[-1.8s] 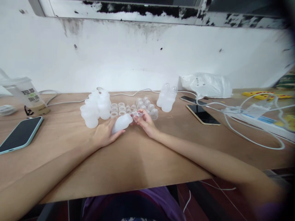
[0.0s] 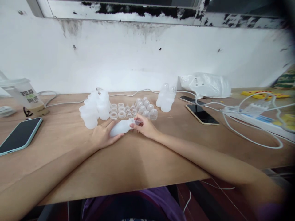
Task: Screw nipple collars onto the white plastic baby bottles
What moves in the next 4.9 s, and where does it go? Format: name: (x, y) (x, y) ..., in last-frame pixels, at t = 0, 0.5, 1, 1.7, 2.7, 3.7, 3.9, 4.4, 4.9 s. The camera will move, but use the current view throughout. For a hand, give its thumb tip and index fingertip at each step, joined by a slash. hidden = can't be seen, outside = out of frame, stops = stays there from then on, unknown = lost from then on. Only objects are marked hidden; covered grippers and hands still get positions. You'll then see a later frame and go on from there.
clear nipple collar: (136, 123) (136, 122) (135, 123) (135, 122) (135, 123) (135, 126) (135, 125) (135, 126) (129, 116)
right hand: (130, 125)/(133, 122) (132, 128)/(129, 118) (131, 122)/(130, 124) (130, 128)/(130, 119) (130, 130)/(130, 122) (129, 131)/(131, 125) (129, 132)/(131, 124) (131, 129)/(131, 123) (143, 120)/(142, 112)

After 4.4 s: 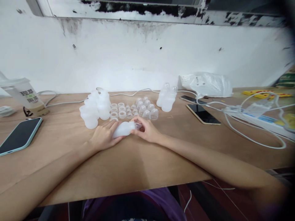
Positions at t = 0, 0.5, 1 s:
white plastic baby bottle: (123, 129) (119, 123) (119, 123)
clear nipple collar: (136, 126) (130, 116) (130, 116)
left hand: (124, 136)/(121, 124) (121, 130)/(117, 120) (121, 129)/(117, 120)
right hand: (132, 130)/(132, 123) (143, 120)/(143, 112) (145, 116)/(145, 110)

